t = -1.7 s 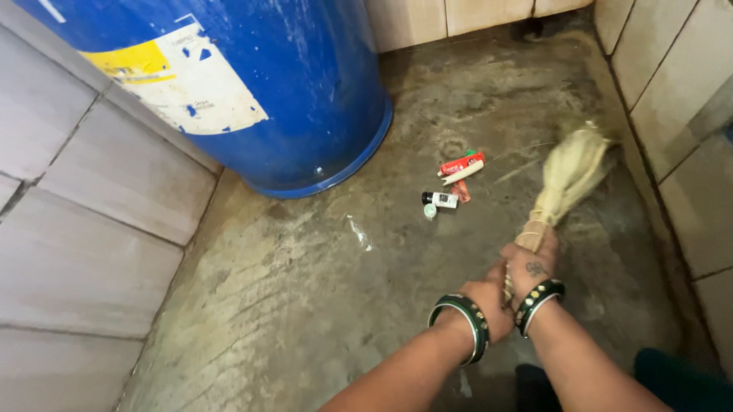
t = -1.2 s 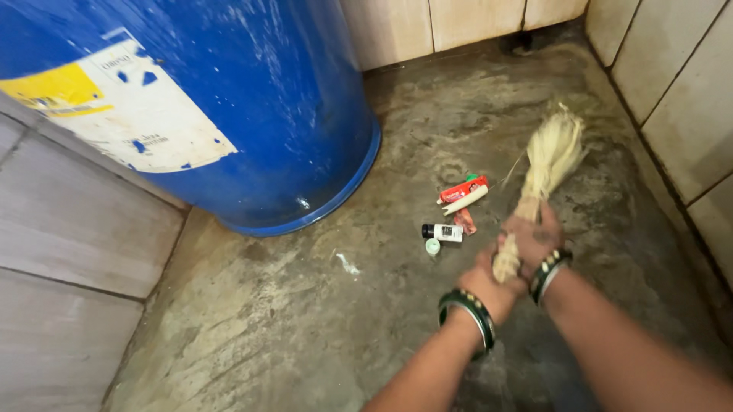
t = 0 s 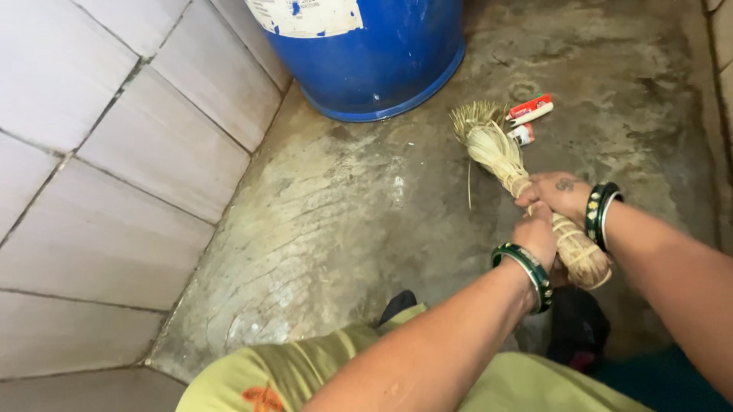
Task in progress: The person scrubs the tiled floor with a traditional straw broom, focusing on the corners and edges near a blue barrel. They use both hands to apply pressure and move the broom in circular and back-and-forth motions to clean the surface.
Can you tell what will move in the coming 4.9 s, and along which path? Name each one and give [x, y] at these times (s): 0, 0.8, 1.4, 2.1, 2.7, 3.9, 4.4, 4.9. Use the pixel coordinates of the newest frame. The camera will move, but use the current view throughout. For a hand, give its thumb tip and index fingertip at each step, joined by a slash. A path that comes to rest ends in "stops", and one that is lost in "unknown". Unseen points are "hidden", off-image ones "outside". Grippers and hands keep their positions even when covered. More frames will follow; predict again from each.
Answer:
straw hand broom: [522, 188] [543, 233] [580, 184] [624, 213] [676, 202] [579, 210] [617, 220] [606, 193]
left hand: [539, 196]/[555, 210] [554, 276]/[530, 260] [554, 188]/[531, 176] [689, 324]/[579, 255] [653, 317]/[622, 224] [614, 328]/[564, 248] [609, 316]/[590, 245] [619, 316]/[566, 226]
right hand: [520, 196]/[517, 190] [554, 262]/[546, 233] [615, 196]/[592, 165] [591, 237]/[590, 234] [617, 215]/[616, 215] [549, 229]/[548, 231] [570, 236]/[568, 238] [566, 214]/[569, 214]

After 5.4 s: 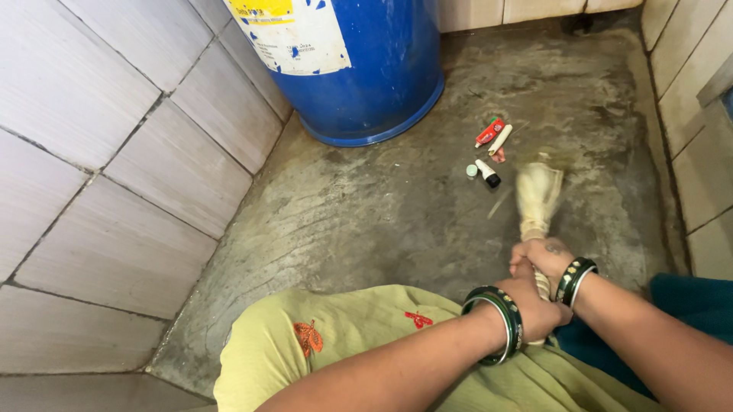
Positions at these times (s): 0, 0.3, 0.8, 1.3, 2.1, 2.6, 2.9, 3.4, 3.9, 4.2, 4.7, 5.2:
straw hand broom: [534, 231] [535, 215] [529, 233] [539, 245] [533, 243] [534, 245] [513, 231] [489, 128] [464, 182] [477, 195] [502, 247] [523, 215]
left hand: [567, 315]/[515, 263] [570, 322]/[517, 254] [568, 330]/[518, 272] [562, 328]/[514, 277] [544, 326]/[506, 279] [544, 327]/[504, 281] [548, 320]/[504, 282] [535, 189]/[481, 164] [482, 173]/[468, 198] [492, 178]/[493, 206] [548, 243]/[537, 272] [521, 216]/[491, 223]
right hand: [515, 254]/[515, 256] [518, 244]/[522, 241] [511, 253]/[511, 256] [519, 262]/[517, 265] [511, 265]/[509, 268] [505, 266]/[504, 270] [496, 254]/[500, 251] [480, 147]/[485, 126] [461, 189]/[462, 182] [476, 212]/[472, 190] [509, 278]/[494, 235] [523, 225]/[533, 197]

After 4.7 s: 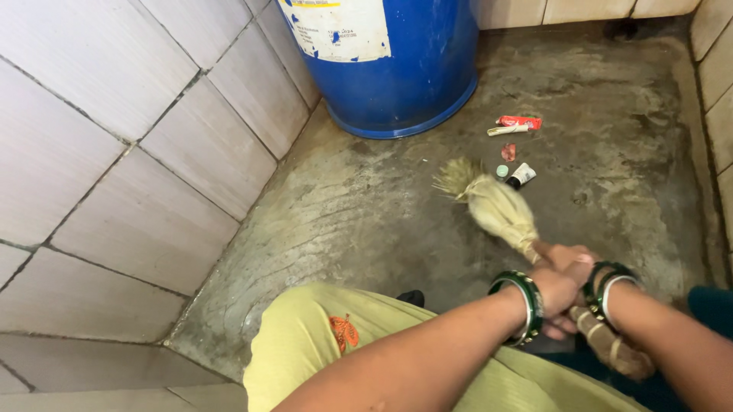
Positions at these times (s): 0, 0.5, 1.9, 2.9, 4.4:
straw hand broom: [535, 252] [562, 219] [579, 229] [559, 246] [520, 246]
left hand: [590, 251]/[572, 280] [564, 221]/[525, 225] [556, 227]/[527, 232] [563, 235]/[530, 236] [497, 224]/[507, 242]
right hand: [540, 284]/[525, 238] [562, 231]/[573, 200] [559, 236]/[560, 229] [549, 237]/[541, 246] [514, 268]/[508, 230]

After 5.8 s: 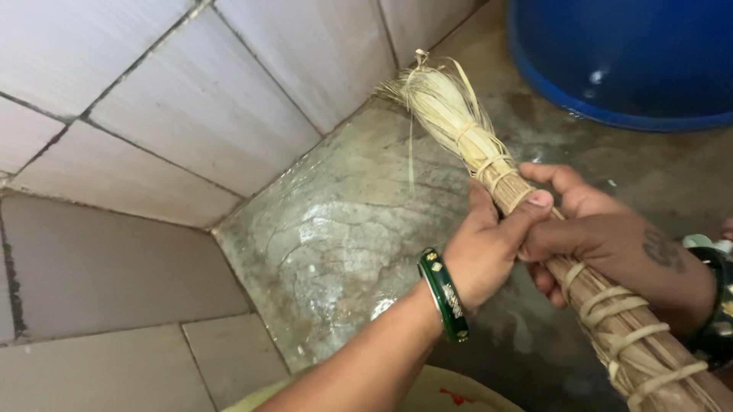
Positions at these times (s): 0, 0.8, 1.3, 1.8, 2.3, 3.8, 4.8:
straw hand broom: [527, 212] outside hidden hidden hidden hidden hidden
right hand: [524, 245]/[525, 183] outside unknown

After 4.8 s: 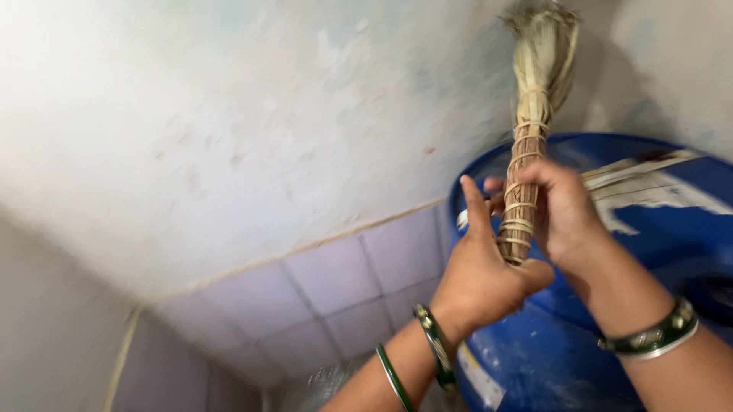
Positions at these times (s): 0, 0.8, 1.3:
straw hand broom: [531, 132] [261, 342] outside
left hand: [538, 269]/[450, 188] outside outside
right hand: [524, 169]/[512, 161] [266, 330]/[273, 333] outside

